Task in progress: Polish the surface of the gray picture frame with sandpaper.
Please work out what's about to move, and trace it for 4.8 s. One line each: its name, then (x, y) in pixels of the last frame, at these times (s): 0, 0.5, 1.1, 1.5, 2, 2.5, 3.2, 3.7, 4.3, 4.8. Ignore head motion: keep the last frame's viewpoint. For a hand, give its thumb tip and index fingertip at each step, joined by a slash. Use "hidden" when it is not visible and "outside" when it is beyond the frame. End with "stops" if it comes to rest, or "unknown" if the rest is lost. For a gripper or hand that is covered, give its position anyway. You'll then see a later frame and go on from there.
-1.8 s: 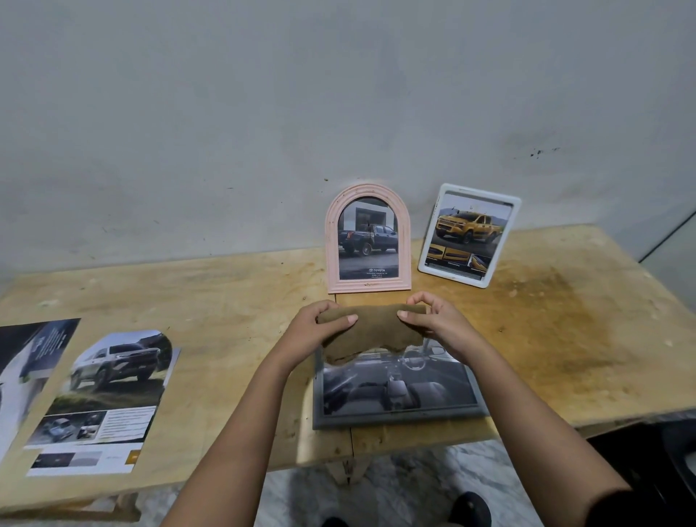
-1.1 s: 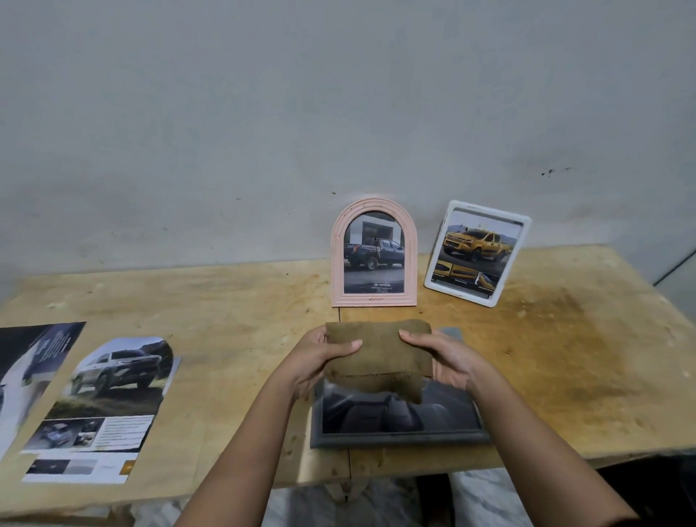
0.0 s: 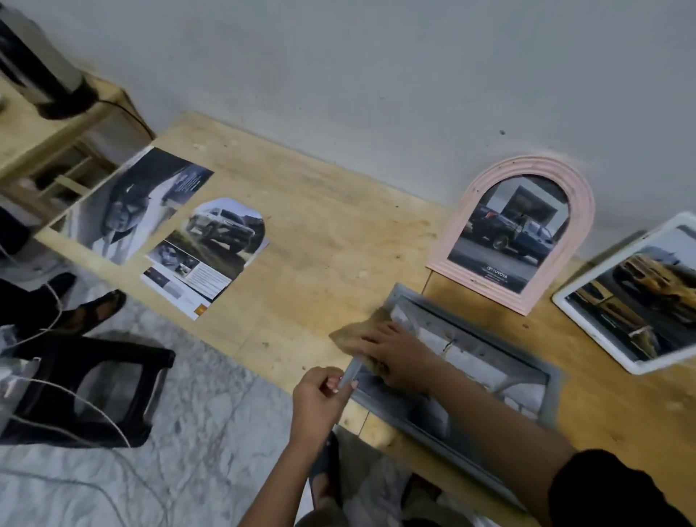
brown folded sandpaper: (359, 337) (358, 339) (357, 339) (358, 333) (390, 286) (387, 296) (386, 295) (388, 287) (404, 288) (475, 332)
left hand: (355, 383)/(348, 381) (344, 380)/(347, 376) (342, 380)/(346, 377) (342, 382)/(345, 378) (342, 382)/(347, 379) (350, 370)/(347, 367) (351, 370)/(343, 365) (369, 345)/(363, 339) (374, 330)/(368, 337) (375, 332)/(366, 338)
right hand: (374, 365)/(341, 337) (355, 375)/(345, 349) (362, 366)/(347, 355) (371, 354)/(355, 348) (402, 305)/(380, 289) (389, 322)/(371, 312) (401, 315)/(374, 298) (387, 304)/(380, 295) (419, 297)/(405, 279) (484, 331)/(476, 316)

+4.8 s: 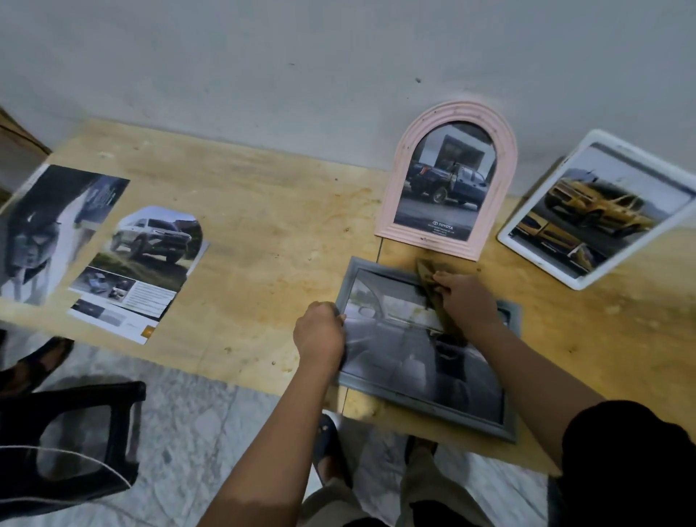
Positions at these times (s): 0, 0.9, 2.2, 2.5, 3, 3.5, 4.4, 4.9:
brown folded sandpaper: (435, 287) (578, 311) (523, 331) (522, 372) (528, 361) (544, 394) (427, 400) (368, 402)
left hand: (339, 310)/(331, 318) (346, 328)/(341, 322) (348, 328)/(347, 322) (348, 332)/(346, 319) (355, 333)/(344, 330) (359, 336)/(349, 331) (358, 336)/(347, 324) (361, 336)/(350, 333)
right hand: (444, 284)/(434, 272) (626, 318)/(618, 308) (527, 355)/(517, 340) (523, 407)/(517, 391) (537, 391)/(532, 362) (534, 412)/(534, 385) (399, 429)/(410, 398) (381, 404)/(379, 392)

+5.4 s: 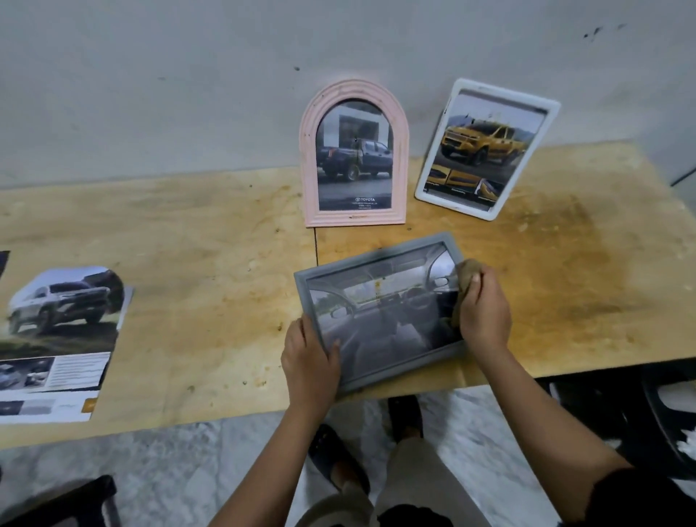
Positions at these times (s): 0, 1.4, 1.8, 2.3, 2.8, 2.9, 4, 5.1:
brown folded sandpaper: (465, 283) (381, 328) (415, 320) (434, 309) (305, 269) (313, 267) (487, 268) (438, 342)
gray picture frame: (385, 311) (399, 305) (397, 306) (400, 307) (401, 302) (401, 303) (401, 308) (398, 309)
left hand: (336, 346)/(311, 324) (335, 339)/(302, 314) (331, 339)/(300, 314) (334, 335)/(299, 312) (319, 336)/(303, 313) (319, 336)/(304, 313) (318, 322)/(302, 305) (320, 327)/(302, 307)
right hand: (479, 275)/(475, 270) (392, 351)/(378, 355) (430, 337)/(422, 347) (424, 281)/(442, 294) (318, 277)/(311, 282) (318, 282)/(305, 276) (490, 249)/(499, 267) (437, 348)/(439, 363)

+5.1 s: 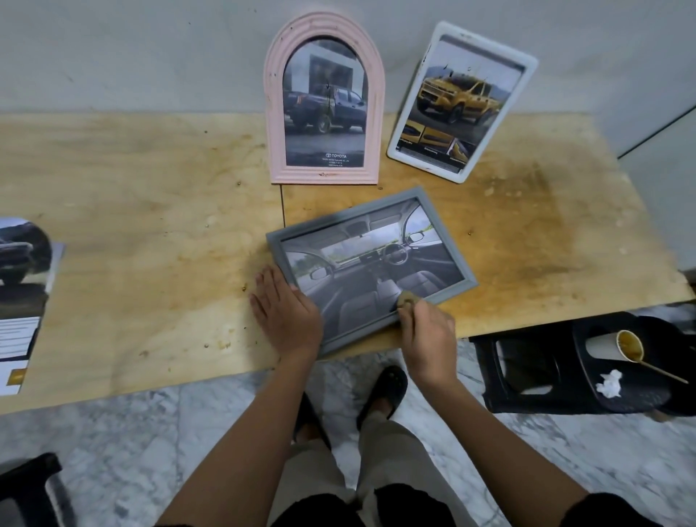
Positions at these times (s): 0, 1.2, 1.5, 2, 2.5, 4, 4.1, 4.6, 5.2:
brown folded sandpaper: (408, 301) (422, 299) (396, 309) (368, 326) (372, 332) (493, 228) (494, 227) (443, 207) (382, 216)
left hand: (289, 287)/(268, 267) (289, 289)/(268, 268) (288, 289)/(268, 268) (287, 289)/(271, 270) (289, 287)/(272, 267) (294, 278)/(271, 263) (295, 274)/(274, 258) (296, 275)/(275, 257) (297, 276)/(280, 256)
right hand: (407, 307)/(408, 322) (422, 303)/(424, 311) (394, 315)/(399, 329) (358, 331)/(363, 343) (374, 307)/(373, 327) (473, 241)/(474, 226) (474, 238)/(473, 227) (420, 216)/(411, 196) (359, 233)/(349, 205)

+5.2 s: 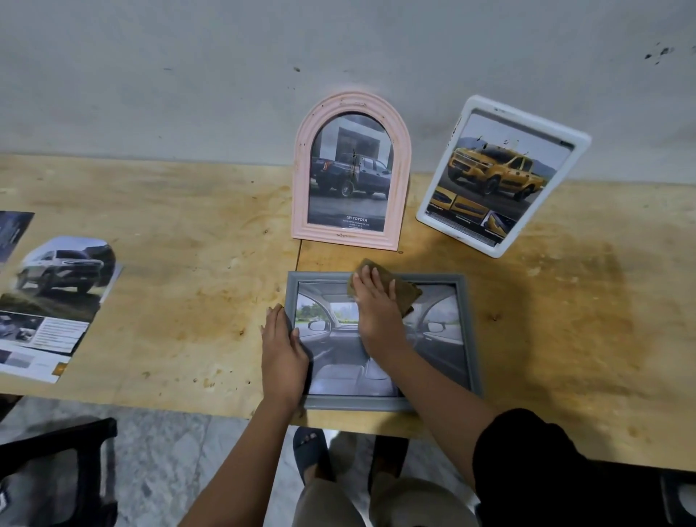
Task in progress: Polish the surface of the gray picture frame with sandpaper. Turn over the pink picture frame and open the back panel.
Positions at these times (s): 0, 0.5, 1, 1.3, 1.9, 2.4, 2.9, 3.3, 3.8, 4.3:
brown folded sandpaper: (386, 287) (360, 287) (492, 285) (556, 336) stops
gray picture frame: (381, 339) (378, 338) (376, 336) (376, 337) (380, 338) (342, 317) (189, 199) (178, 165) (199, 152) (168, 137)
left hand: (291, 331)/(281, 307) (293, 329)/(279, 306) (292, 330)/(278, 309) (292, 328)/(277, 308) (280, 348)/(277, 327) (225, 326)/(230, 316) (68, 198)/(75, 190) (75, 169)/(77, 160) (109, 152)/(111, 146) (75, 94)/(67, 83)
right hand: (364, 298)/(359, 267) (336, 300)/(325, 280) (513, 268)/(501, 263) (525, 348)/(523, 319) (463, 333)/(471, 333) (423, 299)/(439, 301) (258, 179)/(265, 186) (243, 156)/(254, 154) (258, 145)/(263, 144) (268, 129)/(282, 112)

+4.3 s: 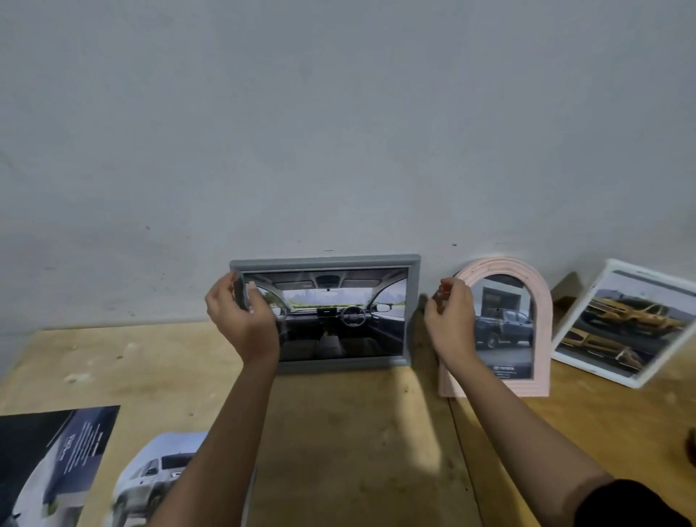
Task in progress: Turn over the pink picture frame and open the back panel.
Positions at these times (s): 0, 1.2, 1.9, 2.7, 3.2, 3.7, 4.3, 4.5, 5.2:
gray picture frame: (329, 313) (349, 321) stops
pink arched picture frame: (500, 327) (569, 328) (570, 429) (549, 473) (550, 478) (546, 477) (548, 478) (546, 475) (543, 480)
brown arched back panel: hidden hidden (575, 425) (552, 475) (551, 479) (551, 479) (547, 477) (549, 477) (554, 481)
left hand: (249, 286)/(234, 274) (505, 317)/(520, 324) (509, 386)/(521, 384) (467, 412)/(461, 395) (474, 493)/(466, 477) (469, 495)/(467, 482) (466, 497)/(466, 480) stops
right hand: (434, 297)/(442, 280) (626, 373)/(628, 355) (639, 466)/(627, 445) outside/(569, 514) (513, 486)/(472, 455) (483, 457)/(459, 454) (468, 464)/(451, 463) (468, 463)/(449, 466) (495, 470)/(457, 465)

